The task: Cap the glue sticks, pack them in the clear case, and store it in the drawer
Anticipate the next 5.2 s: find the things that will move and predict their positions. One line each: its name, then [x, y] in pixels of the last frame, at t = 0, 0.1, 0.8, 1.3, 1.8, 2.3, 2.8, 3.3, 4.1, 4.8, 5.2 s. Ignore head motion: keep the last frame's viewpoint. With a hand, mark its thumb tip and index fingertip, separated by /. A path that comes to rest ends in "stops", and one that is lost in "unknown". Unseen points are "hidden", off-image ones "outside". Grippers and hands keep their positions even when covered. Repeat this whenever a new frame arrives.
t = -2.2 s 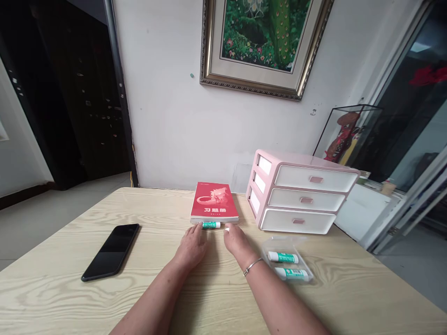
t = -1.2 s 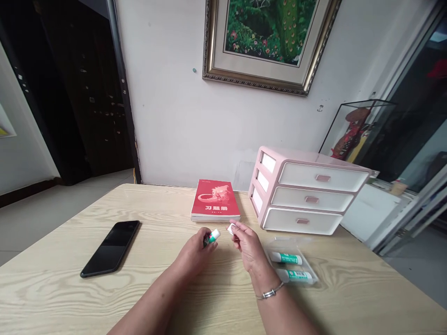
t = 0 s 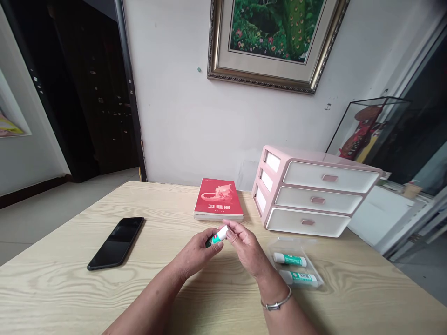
green and white glue stick: [217, 238] [216, 238] [216, 240] [218, 241] [218, 242] [218, 241] [216, 241] [217, 243] [203, 245] [244, 243] [289, 264]
white glue stick cap: [224, 231] [224, 231] [223, 235] [224, 237] [223, 238] [223, 237] [224, 236] [220, 240] [205, 237] [241, 238] [279, 259]
left hand: [223, 243]/[225, 238] [223, 243]/[224, 240] [223, 246]/[223, 246] [223, 247]/[224, 244] [224, 247]/[224, 246] [222, 246]/[224, 242] [222, 245]/[225, 241] [221, 248]/[222, 247] [206, 228]/[204, 249] [221, 241]/[223, 224] [219, 239]/[221, 228]
right hand: [228, 230]/[223, 221] [228, 231]/[222, 222] [225, 234]/[221, 229] [226, 230]/[228, 241] [225, 230]/[222, 238] [225, 230]/[223, 234] [223, 232]/[221, 234] [224, 229]/[221, 237] [225, 229]/[218, 236] [243, 247]/[241, 233] [297, 271]/[284, 259]

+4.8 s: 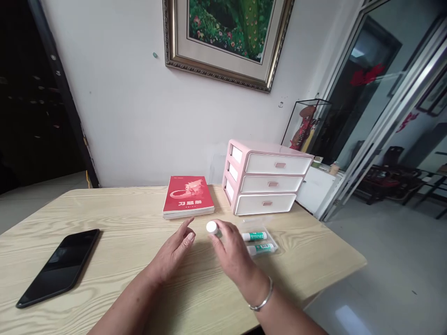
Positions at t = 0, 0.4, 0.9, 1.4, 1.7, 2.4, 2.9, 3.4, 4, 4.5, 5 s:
green and white glue stick: [214, 231] [254, 240] [256, 242] [221, 266] [223, 265] [219, 263] [221, 264] [219, 265] [219, 261] [219, 262] [225, 256]
white glue stick cap: [212, 227] [246, 238] [248, 244] hidden hidden hidden hidden hidden hidden hidden hidden
clear plastic case: [257, 240] [257, 240] [258, 241] [227, 273] [229, 281] [228, 279] [228, 282] [228, 279] [228, 272] [229, 267] [237, 258]
left hand: [192, 234]/[194, 218] [191, 233]/[192, 223] [195, 237]/[193, 226] [216, 281]/[207, 238] [210, 291]/[208, 255] [202, 287]/[210, 262] [209, 289]/[210, 263] [211, 286]/[211, 262] [209, 283]/[214, 248] [207, 283]/[217, 250] [216, 273]/[220, 244]
right hand: [213, 235]/[211, 222] [259, 243]/[249, 237] [267, 238]/[267, 223] [236, 267]/[238, 238] [244, 280]/[235, 251] [236, 279]/[225, 261] [236, 279]/[227, 262] [235, 276]/[225, 262] [268, 227]/[260, 225] [265, 198]/[261, 204] [267, 203]/[266, 208]

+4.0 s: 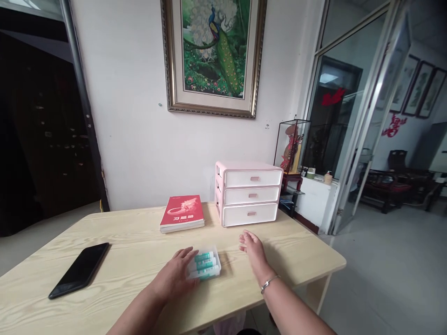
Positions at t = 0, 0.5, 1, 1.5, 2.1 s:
clear plastic case: [204, 265] [205, 260] [211, 253] [249, 207] [252, 219]
white drawer with pink handle: [251, 214] [251, 214] [252, 217] [261, 231] [262, 232]
left hand: [192, 280]/[198, 252] [190, 280]/[201, 253] [197, 271]/[203, 247] [243, 218]/[236, 205] [247, 228]/[246, 219]
right hand: [245, 231]/[241, 232] [248, 208]/[246, 215] [250, 212]/[249, 217] [261, 228]/[259, 235] [262, 229]/[259, 236]

